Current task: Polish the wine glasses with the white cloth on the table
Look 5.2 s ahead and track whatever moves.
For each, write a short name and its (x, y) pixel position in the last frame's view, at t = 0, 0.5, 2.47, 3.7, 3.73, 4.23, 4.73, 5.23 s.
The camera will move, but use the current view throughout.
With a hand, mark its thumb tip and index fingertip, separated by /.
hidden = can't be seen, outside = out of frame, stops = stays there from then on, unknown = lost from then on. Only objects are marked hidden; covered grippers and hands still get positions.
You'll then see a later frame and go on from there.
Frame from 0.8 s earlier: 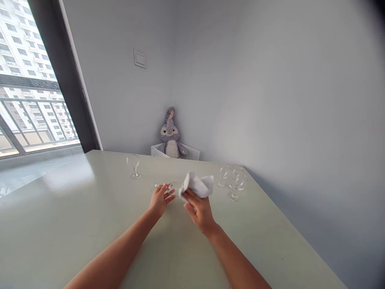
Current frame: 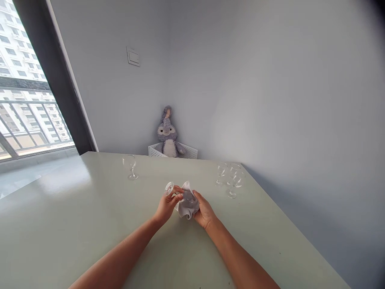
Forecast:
white cloth: (188, 203) (198, 186) (184, 223) (188, 219) (189, 221) (187, 222) (181, 240) (181, 240)
clear wine glass: (182, 197) (193, 191) (177, 197) (170, 190) (171, 190) (172, 192) (192, 187) (206, 183)
left hand: (181, 194)/(184, 193) (186, 203)/(186, 193) (177, 193)/(185, 189) (175, 188)/(171, 183) (176, 189)/(171, 183) (177, 189)/(175, 185) unknown
right hand: (194, 190)/(188, 191) (195, 195)/(194, 187) (182, 207)/(184, 217) (188, 207)/(186, 202) (188, 206)/(186, 202) (185, 197)/(183, 207) (182, 204)/(180, 198) (200, 191)/(198, 194)

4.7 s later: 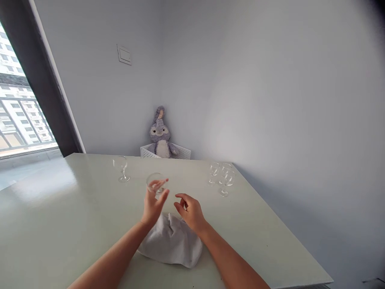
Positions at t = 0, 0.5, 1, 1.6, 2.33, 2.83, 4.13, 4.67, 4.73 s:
white cloth: (172, 242) (172, 242) (172, 242) (172, 242) (157, 239) (170, 225) (181, 212) (176, 213) (175, 211)
clear wine glass: (185, 187) (199, 183) (213, 176) (215, 178) (211, 181) stops
clear wine glass: (122, 169) (122, 169) (122, 169) (122, 169) (119, 171) (138, 174) (170, 197) stops
right hand: (175, 205)/(173, 199) (193, 192)/(191, 194) (210, 185)/(209, 188) (214, 190)/(214, 188) (150, 279)/(147, 247) (171, 213)/(173, 221) (184, 195)/(179, 202) (181, 200)/(178, 204) (184, 197)/(180, 203)

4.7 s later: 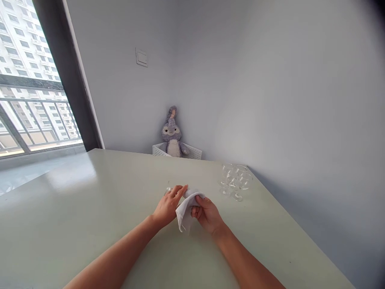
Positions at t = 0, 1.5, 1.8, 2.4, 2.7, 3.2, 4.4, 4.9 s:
white cloth: (186, 210) (196, 211) (193, 206) (189, 205) (191, 205) (192, 190) (191, 207) (189, 222)
clear wine glass: (184, 195) (183, 196) (183, 196) (190, 194) (188, 194) (188, 184) (190, 191) (185, 197)
left hand: (184, 202)/(188, 187) (185, 197)/(186, 190) (180, 196)/(188, 189) (183, 198)/(187, 189) (181, 195)/(183, 188) (179, 190)/(182, 187) (188, 198)/(187, 206) (188, 201)/(188, 189)
right hand: (195, 196)/(191, 201) (196, 200)/(195, 205) (198, 193)/(194, 198) (191, 206)/(190, 209) (195, 202)/(191, 203) (191, 205)/(188, 188) (188, 202)/(191, 202) (184, 215)/(185, 217)

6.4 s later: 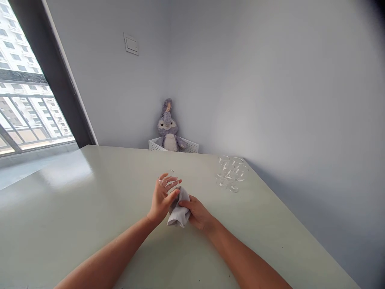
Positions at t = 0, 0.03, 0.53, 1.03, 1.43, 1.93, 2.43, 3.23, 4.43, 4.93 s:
white cloth: (180, 210) (179, 210) (171, 223) (180, 222) (180, 222) (180, 222) (178, 215) (194, 208) (188, 203) (187, 202)
clear wine glass: (172, 184) (172, 184) (158, 182) (184, 200) (227, 181) (232, 182) stops
left hand: (178, 189)/(170, 176) (180, 191)/(170, 176) (171, 186)/(153, 175) (189, 212)/(183, 187) (188, 209)/(191, 199) (180, 192)/(185, 191) (169, 207)/(180, 200) (180, 183)/(182, 188) (174, 184)/(175, 192) (175, 184)/(176, 193)
right hand: (179, 203)/(178, 200) (179, 202)/(178, 199) (172, 216)/(173, 198) (178, 200)/(178, 202) (220, 186)/(218, 188) (229, 188)/(230, 191) (174, 241)/(175, 222) (221, 214)/(224, 219) (221, 206)/(221, 206) (218, 208)/(215, 205)

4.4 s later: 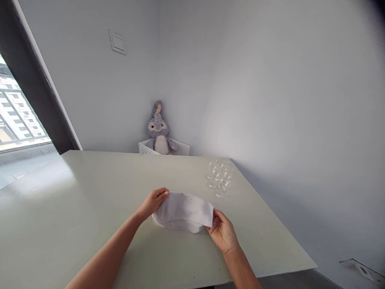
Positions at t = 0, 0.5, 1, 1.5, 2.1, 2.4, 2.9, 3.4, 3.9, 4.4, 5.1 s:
white cloth: (183, 212) (182, 211) (189, 209) (187, 208) (189, 206) (188, 204) (186, 213) (185, 198) (163, 172) (66, 185) (47, 208)
left hand: (168, 191)/(170, 199) (169, 192)/(170, 199) (163, 188)/(165, 194) (161, 188)/(164, 188) (160, 189)/(165, 187) (161, 188)/(164, 186) (163, 180)/(170, 175) (197, 213)/(193, 195) (175, 176)/(168, 169) (88, 180)/(76, 180) (75, 200)/(61, 198)
right hand: (212, 209)/(212, 208) (209, 211)/(207, 209) (218, 212)/(213, 208) (217, 206)/(210, 205) (215, 202)/(211, 195) (218, 197)/(215, 194) (203, 246)/(193, 238) (195, 207)/(189, 207) (193, 212)/(189, 212) unknown

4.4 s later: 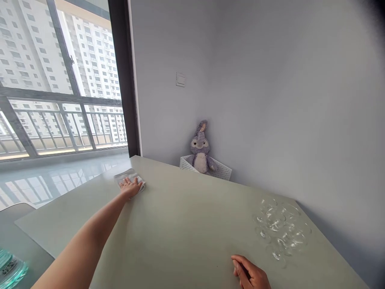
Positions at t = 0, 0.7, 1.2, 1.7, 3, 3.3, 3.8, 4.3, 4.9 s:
white cloth: (130, 181) (117, 197) outside (83, 237) (239, 202) (234, 214) outside outside outside
clear wine glass: (282, 243) (282, 243) (282, 243) (282, 243) (282, 243) (282, 243) (282, 243) (283, 242) (229, 224)
left hand: (142, 181)/(135, 179) (132, 196)/(125, 191) outside (113, 231)/(104, 221) (183, 208)/(185, 209) (183, 210)/(185, 209) (207, 255)/(209, 257) (204, 259)/(208, 255) outside/(219, 275)

